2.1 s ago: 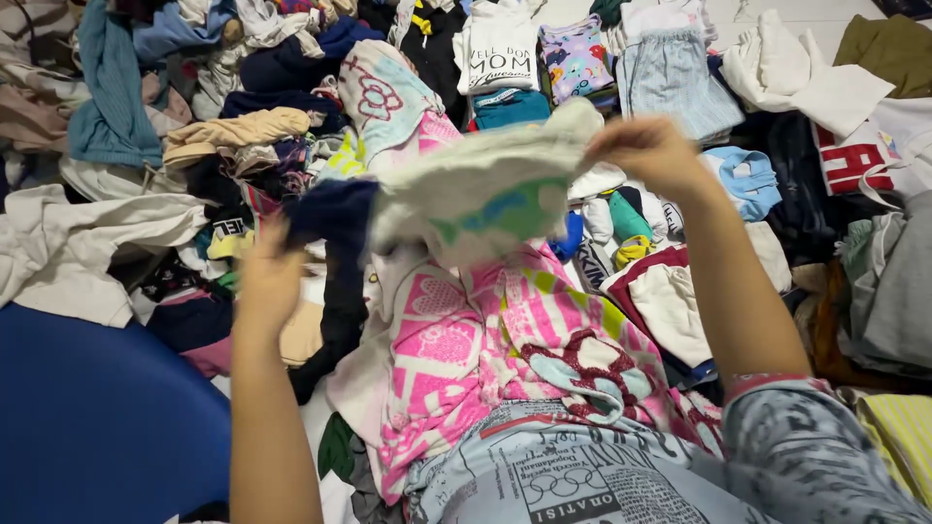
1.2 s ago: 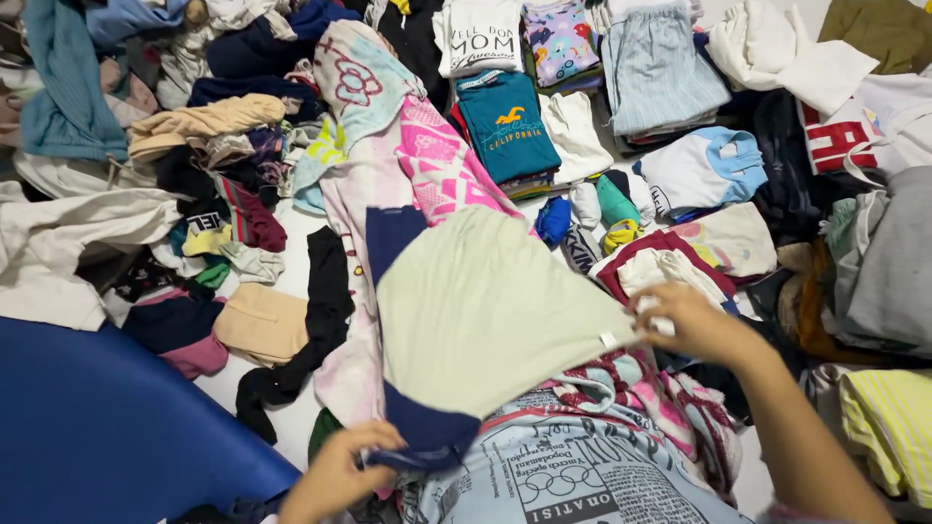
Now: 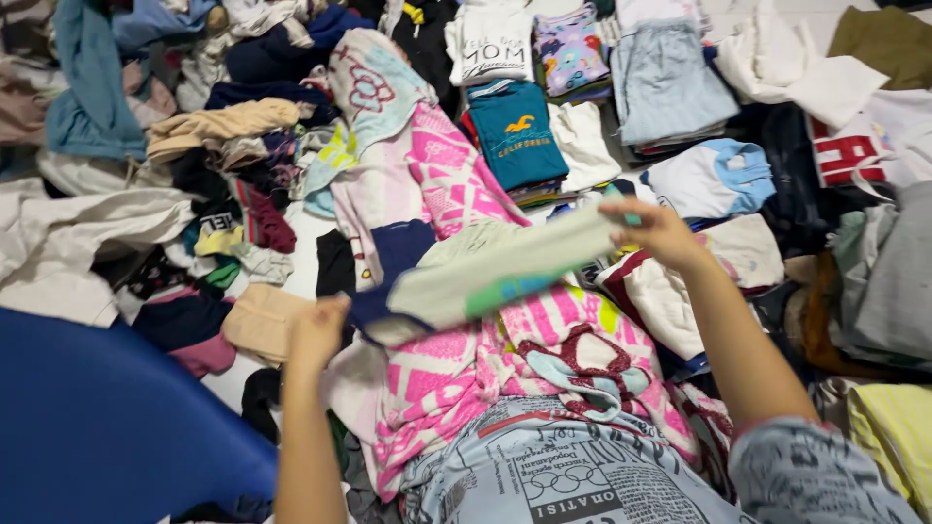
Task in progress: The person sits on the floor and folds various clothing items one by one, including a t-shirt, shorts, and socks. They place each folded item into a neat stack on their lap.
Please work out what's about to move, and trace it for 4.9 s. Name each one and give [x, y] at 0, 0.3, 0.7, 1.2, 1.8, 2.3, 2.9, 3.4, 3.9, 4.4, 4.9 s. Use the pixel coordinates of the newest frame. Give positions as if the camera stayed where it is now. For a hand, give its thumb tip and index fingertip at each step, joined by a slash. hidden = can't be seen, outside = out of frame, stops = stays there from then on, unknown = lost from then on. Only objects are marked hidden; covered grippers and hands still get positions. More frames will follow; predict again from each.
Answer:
pale green dinosaur t-shirt with navy sleeves: [481, 269] [458, 150] [481, 294] [488, 295] [495, 298] [486, 302] [483, 302] [474, 305] [483, 308] [461, 207] [509, 355]
left hand: [342, 300]/[343, 307] [251, 195]/[263, 195] [374, 395]/[377, 397] [391, 404]/[390, 393] [391, 412]/[393, 405] [395, 407]/[393, 397] [393, 407]/[389, 396] [394, 421]/[389, 398] [412, 444]/[406, 426] [294, 246]/[284, 236] [395, 472]/[394, 461]
right hand: [614, 239]/[600, 208] [628, 117]/[624, 81] [634, 307]/[616, 275] [626, 336]/[634, 269] [636, 323]/[647, 291] [582, 364]/[564, 356] [547, 420]/[530, 421] [605, 342]/[593, 316] [620, 327]/[617, 314] [618, 146]/[615, 139] [661, 343]/[654, 342]

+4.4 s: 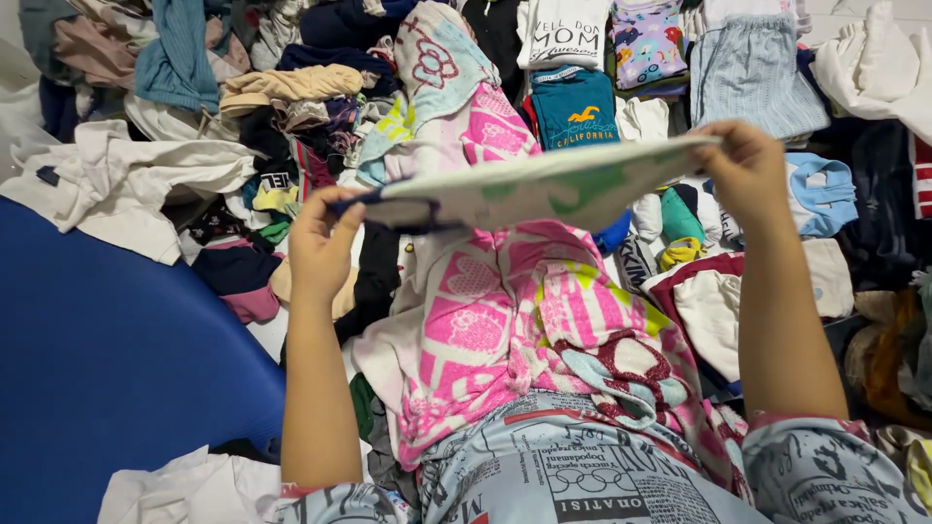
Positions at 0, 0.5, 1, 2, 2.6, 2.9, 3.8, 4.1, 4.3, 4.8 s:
pale green dinosaur t-shirt with navy sleeves: [524, 189] [548, 343] [522, 290] [506, 269] [500, 277] [509, 276] [516, 271] [539, 255] [521, 302] [523, 298]
left hand: [362, 206]/[353, 195] [424, 435]/[424, 425] [394, 276]/[388, 271] [455, 275]/[448, 251] [484, 293]/[458, 263] [438, 280]/[421, 289] [438, 272]/[431, 260] [415, 295]/[422, 283] [407, 361]/[441, 342] [466, 326]/[466, 307]
right hand: [697, 145]/[695, 138] [709, 356]/[702, 353] [627, 220]/[628, 203] [527, 263]/[521, 228] [564, 255]/[562, 234] [580, 244]/[570, 255] [599, 238]/[597, 217] [665, 238]/[664, 211] [652, 309]/[636, 307] [592, 264]/[591, 266]

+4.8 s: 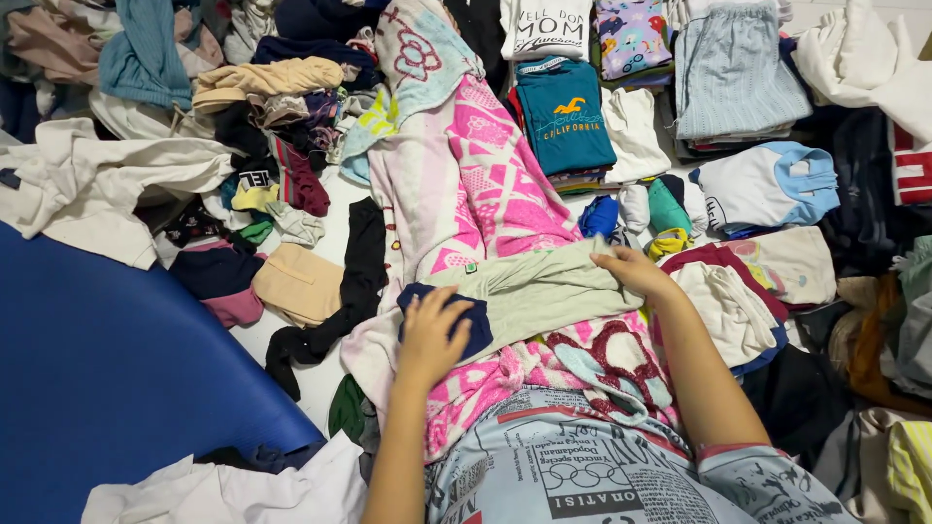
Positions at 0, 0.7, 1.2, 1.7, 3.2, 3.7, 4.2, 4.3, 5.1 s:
pale green dinosaur t-shirt with navy sleeves: [524, 294] [565, 280] [504, 290] [497, 298] [548, 267] [554, 252] [559, 272] stops
left hand: [468, 325]/[468, 306] [493, 335]/[500, 317] [472, 282]/[470, 257] [459, 303]/[420, 300] [604, 356]/[607, 344] [607, 354]/[621, 334] [613, 368]/[634, 348] [612, 369]/[636, 353] [614, 372]/[633, 360]
right hand: [594, 257]/[592, 258] [675, 224]/[668, 203] [544, 276]/[527, 242] [505, 351]/[487, 278] [563, 314]/[543, 303] [526, 302]/[503, 285] [566, 221]/[573, 201] [590, 233]/[601, 239] [594, 267]/[583, 258]

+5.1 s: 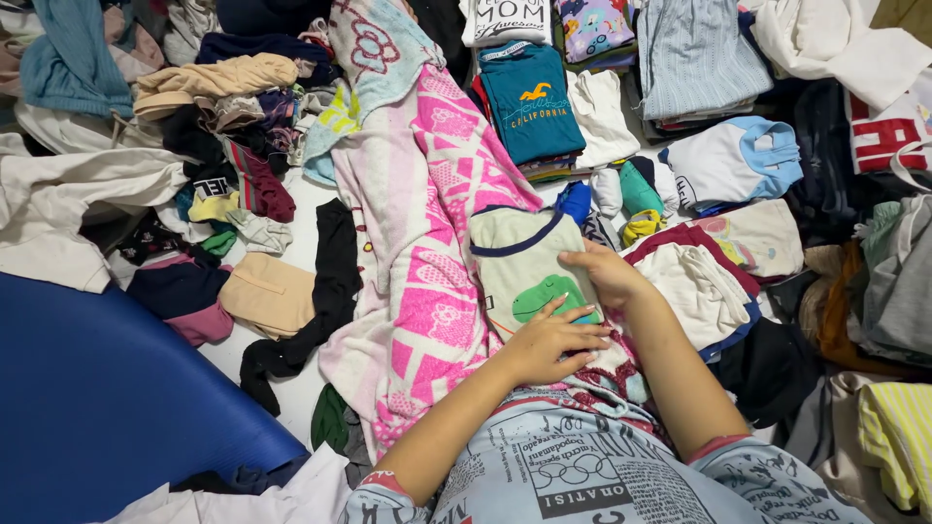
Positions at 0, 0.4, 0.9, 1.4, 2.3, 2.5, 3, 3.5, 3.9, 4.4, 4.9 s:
pale green dinosaur t-shirt with navy sleeves: [532, 269] [528, 261] [591, 95] [606, 7] outside stops
maroon underwear with gray and red waistband: [259, 182] [259, 182] [259, 182] [259, 182] [259, 182] [259, 182] [267, 199] [389, 203] [533, 241] [572, 321] [560, 188]
left hand: [588, 361]/[606, 347] [584, 359]/[604, 345] [508, 216]/[518, 193] [551, 174]/[561, 141] [526, 194]/[523, 177] [443, 200]/[441, 184] [304, 225]/[288, 228] [373, 230]/[388, 193] [485, 254]/[459, 187] [474, 319]/[474, 292] [467, 248]/[452, 233]
right hand: [562, 255]/[551, 247] [555, 244]/[542, 243] [636, 98]/[615, 98] [641, 7]/outside [484, 130]/[481, 93] [432, 164]/[414, 142] [396, 212]/[370, 205] [428, 206]/[413, 157] [548, 230]/[531, 205] [625, 250]/[629, 252] [642, 188]/[652, 158]

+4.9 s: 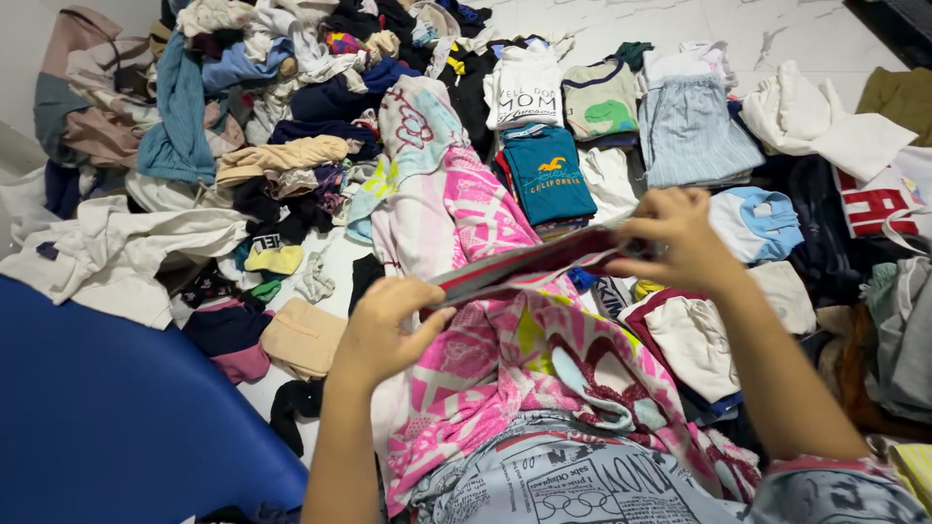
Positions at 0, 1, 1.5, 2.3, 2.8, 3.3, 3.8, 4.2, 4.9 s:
maroon underwear with gray and red waistband: [527, 265] [510, 358] [538, 336] [522, 350] [521, 352] [516, 349] [502, 342] [494, 342] [505, 335]
left hand: [449, 314]/[437, 300] [438, 430]/[427, 413] [445, 398]/[435, 368] [416, 417]/[415, 388] [417, 425]/[430, 406] [424, 425]/[422, 419] [454, 379]/[457, 365] [513, 389]/[519, 361] [529, 395]/[544, 348]
right hand: [616, 270]/[622, 244] [611, 341]/[602, 328] [656, 339]/[644, 326] [631, 332]/[623, 318] [602, 397]/[598, 335] [583, 393]/[568, 388] [555, 351]/[556, 346] [555, 367]/[543, 359] [552, 397]/[551, 389]

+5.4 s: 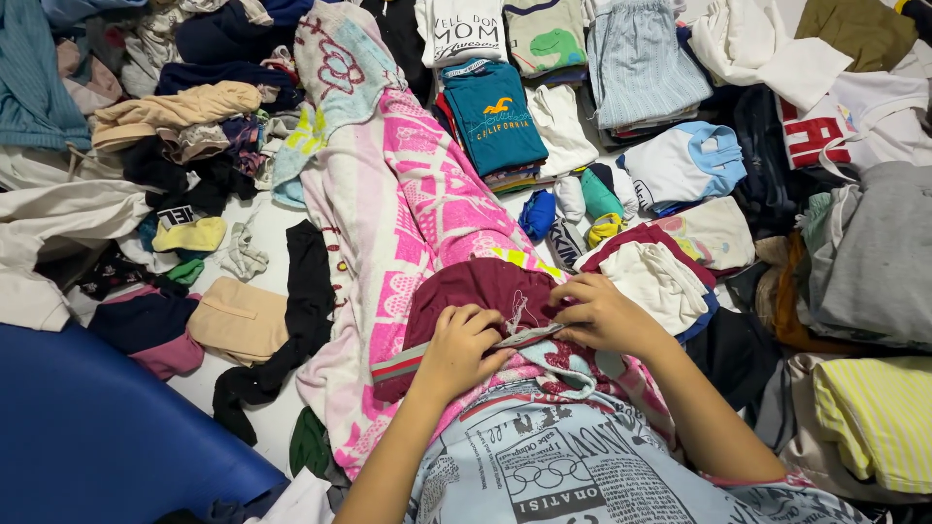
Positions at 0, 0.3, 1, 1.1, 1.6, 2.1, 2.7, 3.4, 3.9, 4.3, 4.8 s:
maroon underwear with gray and red waistband: [481, 303] [485, 308] [474, 309] [469, 310] [451, 279] [472, 334] [465, 318] [497, 313] [544, 366] [544, 352] [497, 342]
left hand: [510, 357]/[495, 345] [499, 331]/[476, 334] [449, 365]/[451, 334] [435, 362]/[444, 335] [361, 313]/[377, 287] [418, 413]/[417, 385] [457, 356]/[449, 317] [458, 347]/[453, 320] [473, 402]/[489, 376] [484, 377]/[481, 352] [435, 412]/[484, 379]
right hand: [560, 341]/[558, 327] [562, 326]/[569, 320] [525, 341]/[513, 315] [528, 334]/[517, 313] [540, 260]/[516, 250] [547, 357]/[539, 339] [511, 343]/[498, 310] [541, 323]/[507, 277] [637, 282]/[595, 325] [675, 247]/[602, 324] [526, 318]/[546, 313]

